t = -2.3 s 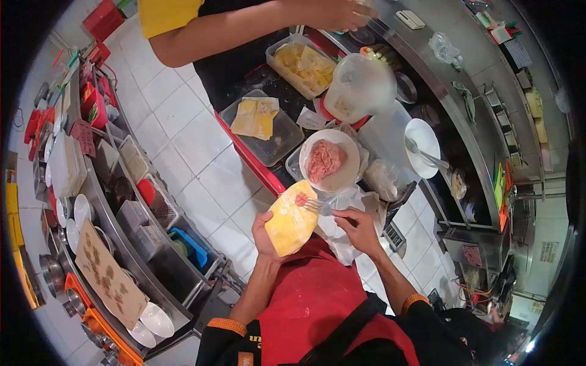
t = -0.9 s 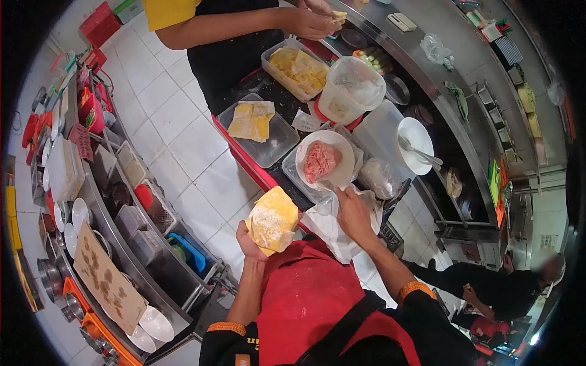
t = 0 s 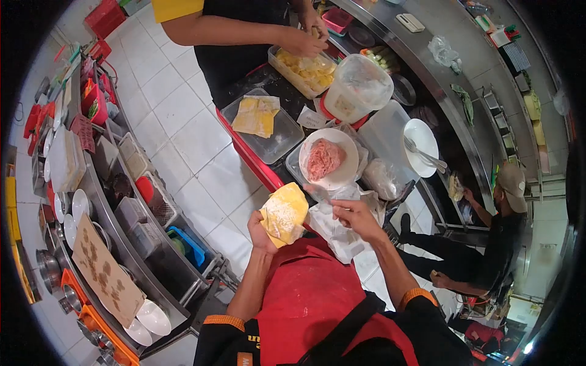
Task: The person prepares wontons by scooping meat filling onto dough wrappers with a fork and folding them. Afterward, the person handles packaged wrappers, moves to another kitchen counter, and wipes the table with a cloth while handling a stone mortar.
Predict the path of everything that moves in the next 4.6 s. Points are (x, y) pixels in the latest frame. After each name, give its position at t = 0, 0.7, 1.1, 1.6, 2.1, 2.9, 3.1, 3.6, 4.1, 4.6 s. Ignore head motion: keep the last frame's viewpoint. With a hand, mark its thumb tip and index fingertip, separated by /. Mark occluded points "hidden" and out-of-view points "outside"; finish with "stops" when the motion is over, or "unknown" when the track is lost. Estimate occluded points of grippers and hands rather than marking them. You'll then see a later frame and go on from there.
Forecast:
metal fork: (324, 200) (325, 220) (346, 197) (317, 220) (334, 183) (324, 197) (316, 204) (327, 206) (343, 207) (337, 216)
stack of yellow wonton wrappers: (284, 215) (298, 220) (299, 217) (280, 215) (270, 218) (278, 215) (290, 218) (288, 222) (299, 223) (299, 222)
left hand: (265, 212)/(285, 195) (283, 207)/(307, 184) (278, 215)/(303, 194) (249, 210)/(270, 199) (240, 214)/(260, 201) (255, 211)/(275, 198) (264, 211)/(288, 199) (262, 216)/(287, 201) (278, 211)/(306, 187) (277, 213)/(301, 197)
right hand: (335, 212)/(329, 203) (321, 213)/(319, 197) (324, 206)/(335, 181) (314, 226)/(310, 209) (340, 198)/(338, 181) (334, 208)/(330, 199) (323, 210)/(319, 201) (339, 214)/(334, 203) (327, 206)/(324, 193) (322, 218)/(324, 197)

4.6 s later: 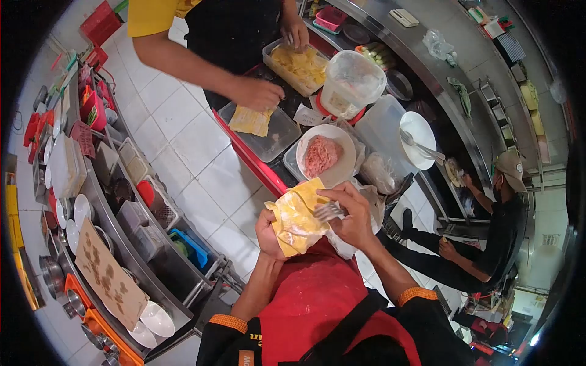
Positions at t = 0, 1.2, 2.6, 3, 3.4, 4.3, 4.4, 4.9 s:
metal fork: (334, 210) (343, 184) (330, 181) (332, 181) (331, 176) (335, 184) (334, 174) (334, 187)
stack of yellow wonton wrappers: (298, 218) (301, 217) (268, 213) (270, 213) (272, 213) (275, 214) stops
left hand: (274, 210)/(298, 193) (275, 212)/(303, 194) (236, 210)/(259, 196) (239, 210)/(261, 196) (245, 208)/(264, 196) (254, 212)/(271, 197) stops
right hand: (319, 213)/(320, 192) (323, 191)/(327, 190) (340, 197)/(335, 181) (341, 195)/(335, 179) (342, 192)/(336, 177) (348, 199)/(341, 185) (346, 190)/(341, 174) (345, 201)/(339, 192)

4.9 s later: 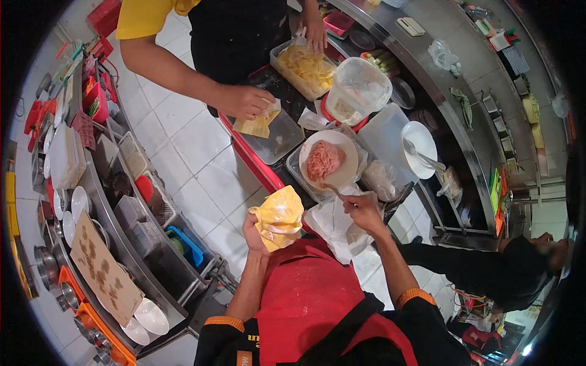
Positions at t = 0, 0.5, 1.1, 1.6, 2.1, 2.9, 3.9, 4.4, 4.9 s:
metal fork: (336, 192) (325, 208) (335, 204) (342, 193) (304, 257) (337, 184) (310, 200) (322, 212) (355, 188)
stack of yellow wonton wrappers: (278, 219) (290, 221) (298, 225) (298, 222) (294, 216) (266, 217) (284, 220) (290, 224) (328, 212)
left hand: (255, 214)/(272, 200) (267, 213)/(285, 202) (277, 208)/(308, 187) (272, 212)/(301, 194) (266, 212)/(293, 192) (236, 210)/(260, 188) (254, 212)/(277, 201) (269, 209)/(301, 186) (298, 208)/(324, 190)
right hand: (346, 206)/(340, 197) (339, 218)/(333, 209) (325, 205)/(318, 197) (320, 211)/(328, 190) (312, 243)/(306, 234) (342, 198)/(342, 185) (321, 209)/(316, 198) (320, 202)/(314, 193) (346, 199)/(354, 185)

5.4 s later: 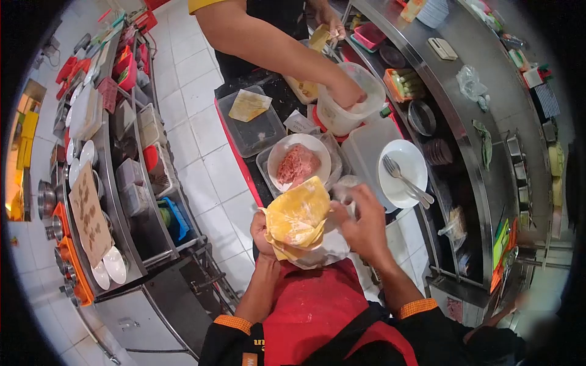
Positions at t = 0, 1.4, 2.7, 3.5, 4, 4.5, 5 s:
metal fork: (346, 197) (284, 188) (280, 208) (231, 206) (223, 200) (233, 188) (242, 135)
stack of yellow wonton wrappers: (297, 218) (222, 204) (245, 212) (226, 203) (231, 200) (229, 197) (226, 181)
left hand: (264, 215)/(286, 201) (202, 194)/(226, 182) (230, 190)/(257, 181) (213, 187)/(242, 170) (219, 183)/(243, 170) (208, 173)/(241, 169) (217, 167)/(235, 155)
right hand: (335, 213)/(334, 193) (290, 205)/(288, 189) (265, 203)/(266, 191) (234, 221)/(233, 201) (218, 219)/(228, 194) (229, 203)/(242, 193) (224, 158)/(235, 158)

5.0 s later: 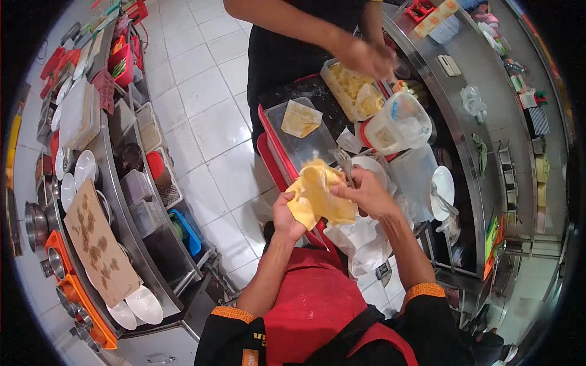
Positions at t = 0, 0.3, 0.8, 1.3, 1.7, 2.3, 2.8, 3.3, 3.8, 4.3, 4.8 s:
metal fork: (346, 167) (344, 123) (355, 204) (355, 209) (347, 224) (367, 218) (360, 229) (368, 208) (357, 209) (354, 209) (346, 229)
stack of yellow wonton wrappers: (301, 206) (283, 198) (303, 218) (317, 224) (324, 231) (333, 238) (336, 240) (306, 230) (309, 232) (314, 230) (324, 233)
batch of meat-filled yellow wrappers: (330, 193) (317, 143) (307, 133) stops
left hand: (291, 192)/(307, 177) (267, 195)/(281, 181) (287, 213)/(306, 200) (309, 217)/(325, 209) (309, 222)/(330, 212) (312, 228)/(336, 215) (325, 231)/(347, 218) (288, 228)/(310, 216) (293, 227)/(312, 216) (299, 225)/(318, 215) (303, 223)/(327, 214)
right hand: (330, 190)/(333, 188) (329, 127)/(327, 136) (363, 218)/(362, 201) (363, 228)/(361, 210) (356, 238)/(351, 226) (364, 227)/(362, 216) (358, 228)/(360, 216) (368, 227)/(371, 211) (362, 228)/(362, 210) (361, 221)/(357, 209) (357, 241)/(355, 231)

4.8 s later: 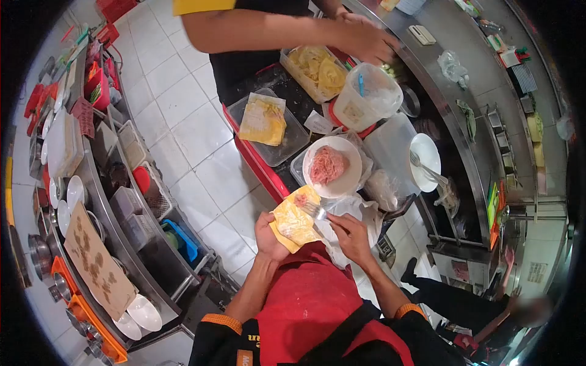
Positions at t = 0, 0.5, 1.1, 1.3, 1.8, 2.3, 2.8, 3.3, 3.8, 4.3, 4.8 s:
metal fork: (319, 213) (342, 198) (317, 216) (299, 254) (336, 190) (320, 209) (332, 213) (325, 224) (328, 204) (321, 201) (339, 208)
stack of yellow wonton wrappers: (297, 220) (306, 225) (303, 220) (289, 215) (278, 219) (286, 219) (285, 218) (296, 227) (297, 227) (301, 229) (302, 227)
left hand: (273, 213)/(297, 200) (283, 216)/(317, 196) (285, 218)/(314, 199) (262, 215)/(289, 191) (255, 217)/(276, 197) (264, 215)/(288, 200) (263, 215)/(289, 198) (277, 217)/(304, 193) (278, 217)/(305, 194) (280, 221)/(308, 199) (283, 220)/(310, 196)
right hand: (333, 224)/(329, 214) (337, 203)/(332, 195) (322, 225)/(322, 209) (302, 251)/(298, 235) (341, 207)/(340, 189) (328, 218)/(324, 207) (339, 220)/(334, 207) (315, 222)/(312, 212) (321, 213)/(323, 199) (328, 202)/(333, 197) (324, 213)/(324, 204)

